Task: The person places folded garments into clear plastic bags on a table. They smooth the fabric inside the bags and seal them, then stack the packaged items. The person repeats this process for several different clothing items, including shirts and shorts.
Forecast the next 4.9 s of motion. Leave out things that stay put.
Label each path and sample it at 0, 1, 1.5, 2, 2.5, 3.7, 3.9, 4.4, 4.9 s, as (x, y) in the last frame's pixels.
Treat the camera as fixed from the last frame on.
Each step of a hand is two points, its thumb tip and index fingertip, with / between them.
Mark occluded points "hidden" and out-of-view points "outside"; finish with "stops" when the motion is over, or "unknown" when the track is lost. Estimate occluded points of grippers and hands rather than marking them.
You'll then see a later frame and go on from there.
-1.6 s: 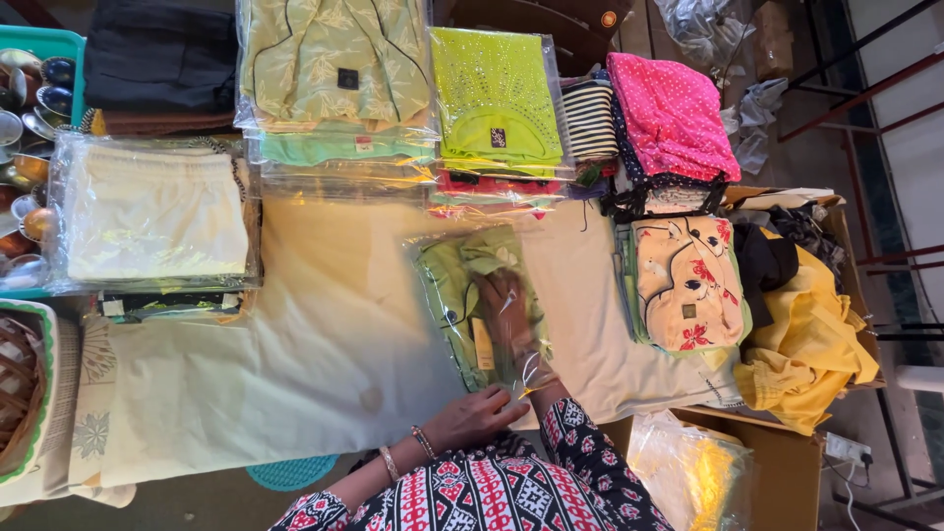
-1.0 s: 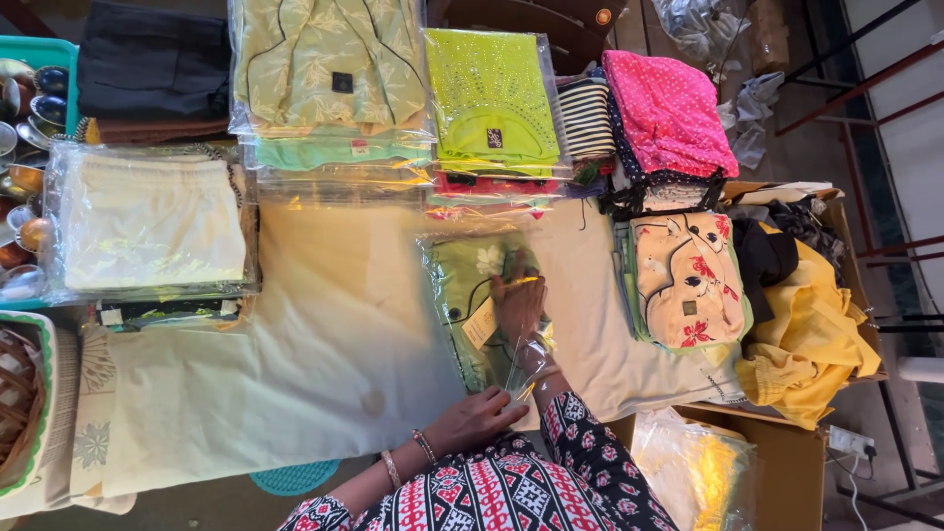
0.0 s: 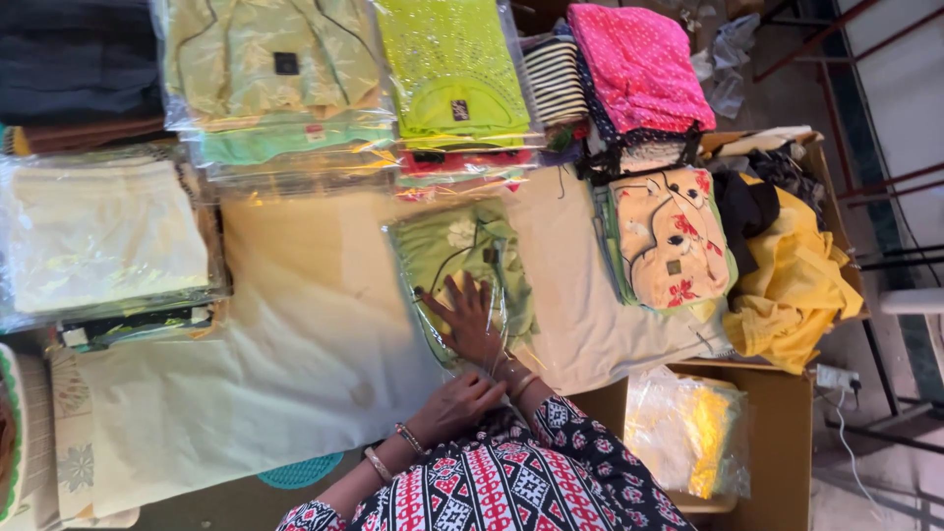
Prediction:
left hand: (485, 407)/(502, 384) (447, 302)/(443, 269) stops
right hand: (438, 336)/(423, 295) (481, 290)/(505, 261) (473, 299)/(483, 271) (471, 264)/(492, 230) (473, 261)/(498, 229) (474, 273)/(504, 241) (496, 305)/(524, 272) (514, 345)/(540, 317) (497, 304)/(507, 277)

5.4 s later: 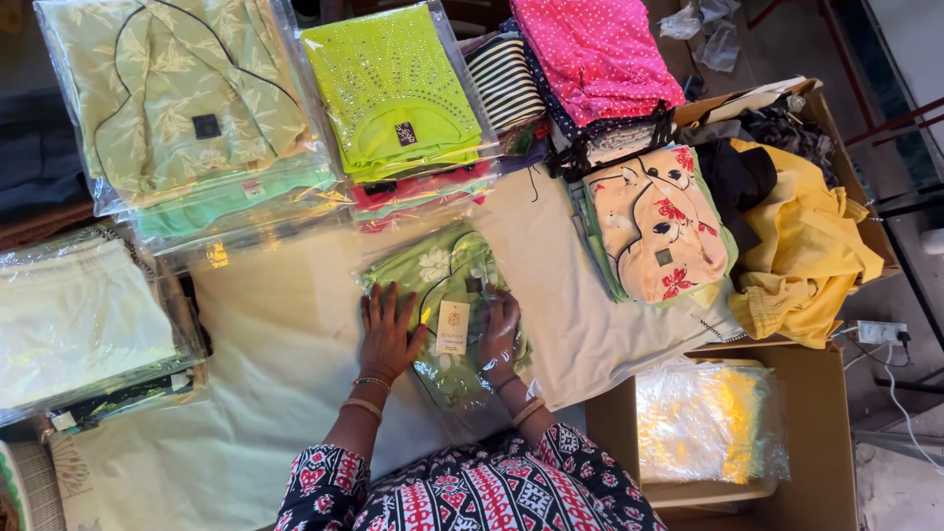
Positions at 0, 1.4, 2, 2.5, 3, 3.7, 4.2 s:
green floral folded garment: (447, 316) (448, 313) (446, 312) (452, 322) (452, 311) (434, 317) (444, 338)
left hand: (425, 326)/(413, 292) (427, 327)/(413, 291) (427, 327)/(410, 290) (427, 331)/(415, 291) (442, 396)/(452, 365) (419, 422)/(418, 413) (396, 420)/(393, 422)
right hand: (487, 313)/(488, 289) (465, 299)/(479, 268) (456, 290)/(486, 255) (480, 343)/(502, 302) (512, 426)/(517, 405) (520, 379)/(511, 364) (521, 375)/(519, 369)

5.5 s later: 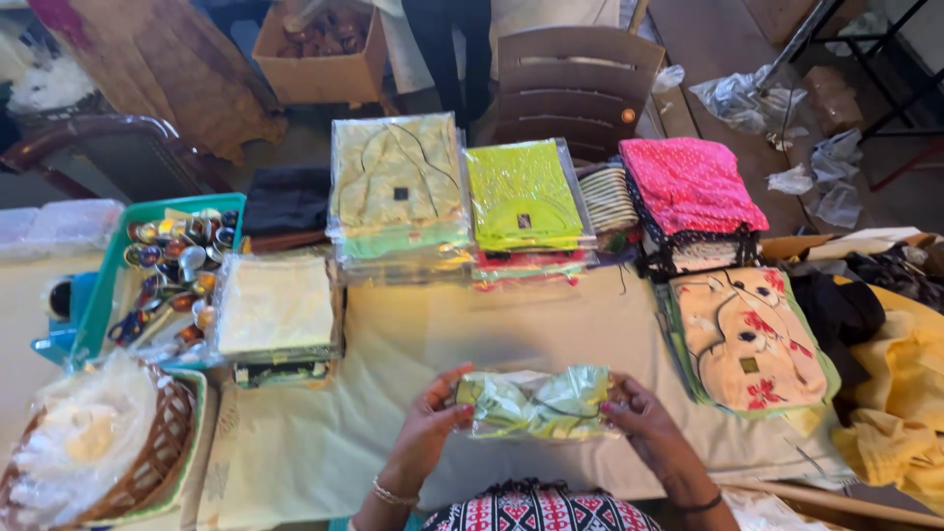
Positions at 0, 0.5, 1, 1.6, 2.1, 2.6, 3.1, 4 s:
green floral folded garment: (534, 401) (428, 134) (421, 188) (414, 177) (391, 176) stops
clear plastic bag: (534, 403) (428, 135) (421, 188) (414, 177) (391, 176) stops
left hand: (468, 407)/(469, 368) (365, 196)/(357, 162) (365, 227)/(356, 206) (401, 206)/(378, 175) (492, 332)/(492, 313) (532, 380)/(539, 366) (582, 448)/(606, 407) (578, 464)/(598, 421)
right hand: (608, 405)/(604, 376) (490, 195)/(500, 162) (477, 222)/(487, 195) (493, 256)/(499, 236) (574, 428)/(575, 400) (590, 447)/(590, 418) outside outside

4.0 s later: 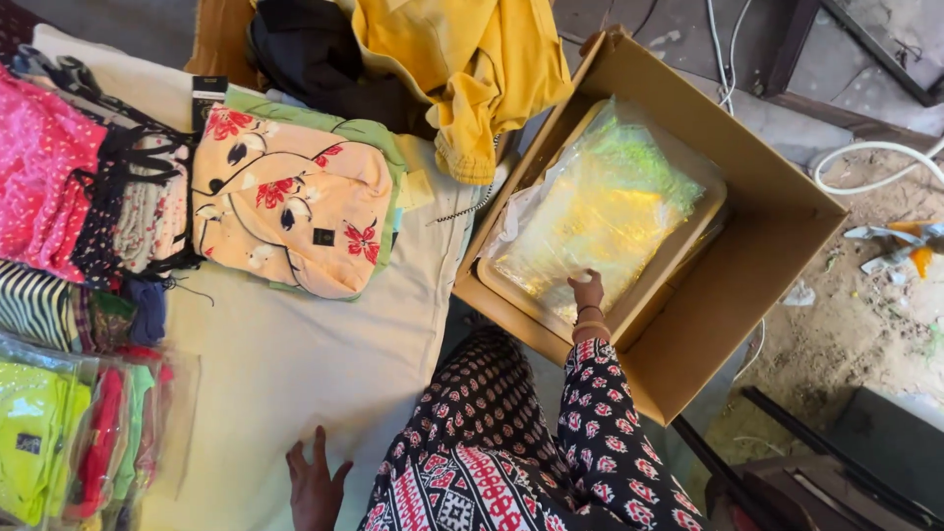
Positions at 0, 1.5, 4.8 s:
clear plastic bag: (597, 218) (223, 472) (234, 514)
left hand: (349, 464)/(319, 426) (241, 485)/(218, 475) (322, 484)/(307, 462)
right hand: (568, 279)/(590, 268) (282, 427)/(259, 415) unknown

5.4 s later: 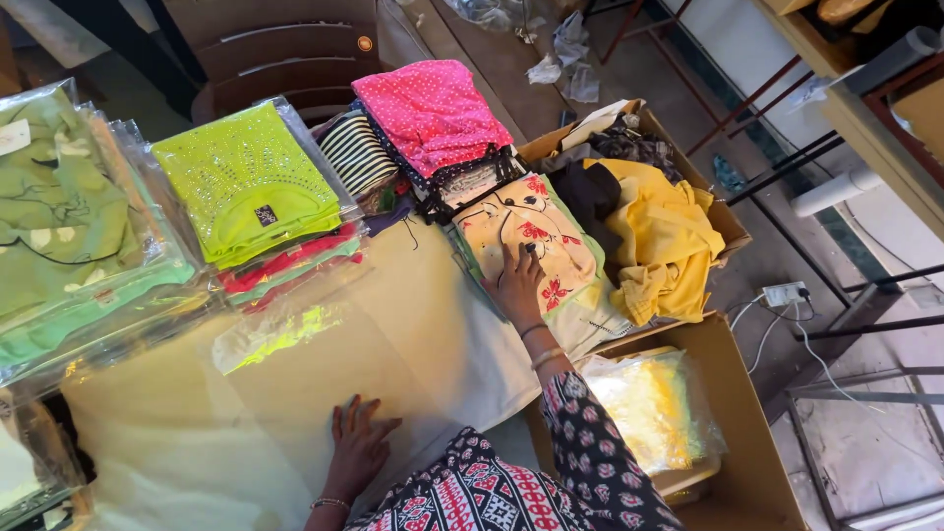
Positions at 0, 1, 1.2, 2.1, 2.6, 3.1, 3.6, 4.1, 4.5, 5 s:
clear plastic bag: (317, 391) (317, 391) (317, 391) (317, 391) (317, 391) (302, 393) (306, 366) (301, 376) (272, 418) (289, 449)
peach floral folded garment: (527, 248) (543, 248) (451, 312) (419, 362) (424, 355) (432, 348) (499, 380) (484, 398) (472, 404) (434, 417)
left hand: (386, 446)/(399, 419) (386, 444)/(397, 420) (384, 430)/(385, 407) (411, 395)/(381, 369) (412, 377)/(400, 343) (361, 457)/(338, 427) (340, 431)/(337, 425) (298, 439)/(299, 436) (275, 450)/(281, 445) outside
right hand: (482, 281)/(504, 244) (537, 253)/(539, 244) (457, 336)/(453, 321) (417, 355)/(432, 340) (407, 385)/(411, 335) (424, 351)/(423, 330) (492, 384)/(493, 359) (476, 408)/(479, 380) (464, 427)/(467, 396) (426, 429)/(429, 410)

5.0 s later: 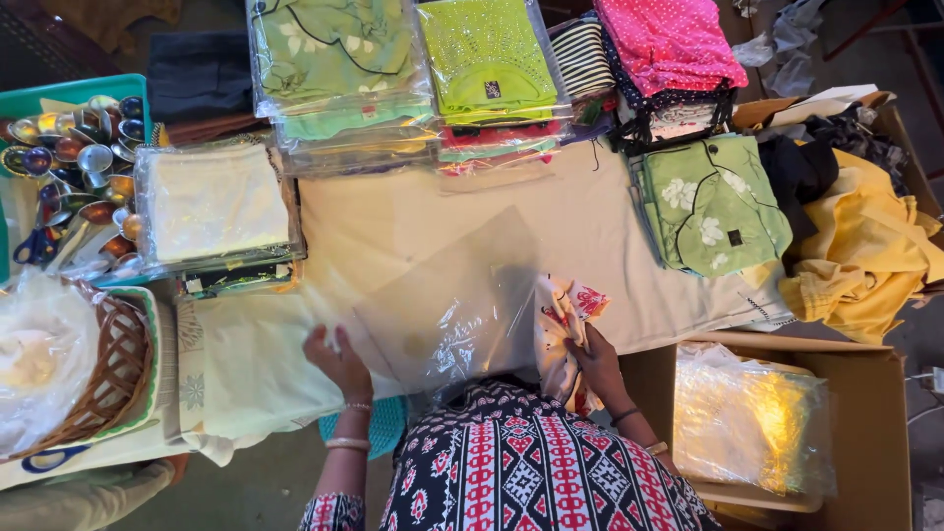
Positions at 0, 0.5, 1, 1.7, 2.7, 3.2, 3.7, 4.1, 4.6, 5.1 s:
clear plastic bag: (450, 307) (502, 295) (495, 255) (494, 259) (496, 262) (522, 251) (532, 252) (517, 253) (519, 248) (516, 243)
peach floral folded garment: (565, 339) (603, 341) (630, 324) (613, 348) (564, 333) (553, 324) (530, 264) (515, 264) (515, 262) (516, 253)
left hand: (346, 326)/(333, 323) (472, 281)/(458, 271) (462, 278)/(442, 269) (514, 314)/(508, 297) (515, 311)/(515, 304) (541, 324)/(549, 310) (557, 359)/(569, 345) (546, 360)/(560, 343) (540, 360)/(557, 342) (532, 358)/(550, 337)
right hand: (567, 340)/(574, 326) (600, 343)/(607, 335) (631, 326)/(641, 314) (609, 348)/(614, 335) (578, 355)/(577, 335) (556, 345)/(553, 330) (524, 281)/(528, 261) (522, 262)/(544, 229) (514, 274)/(522, 254) (478, 301)/(472, 268)

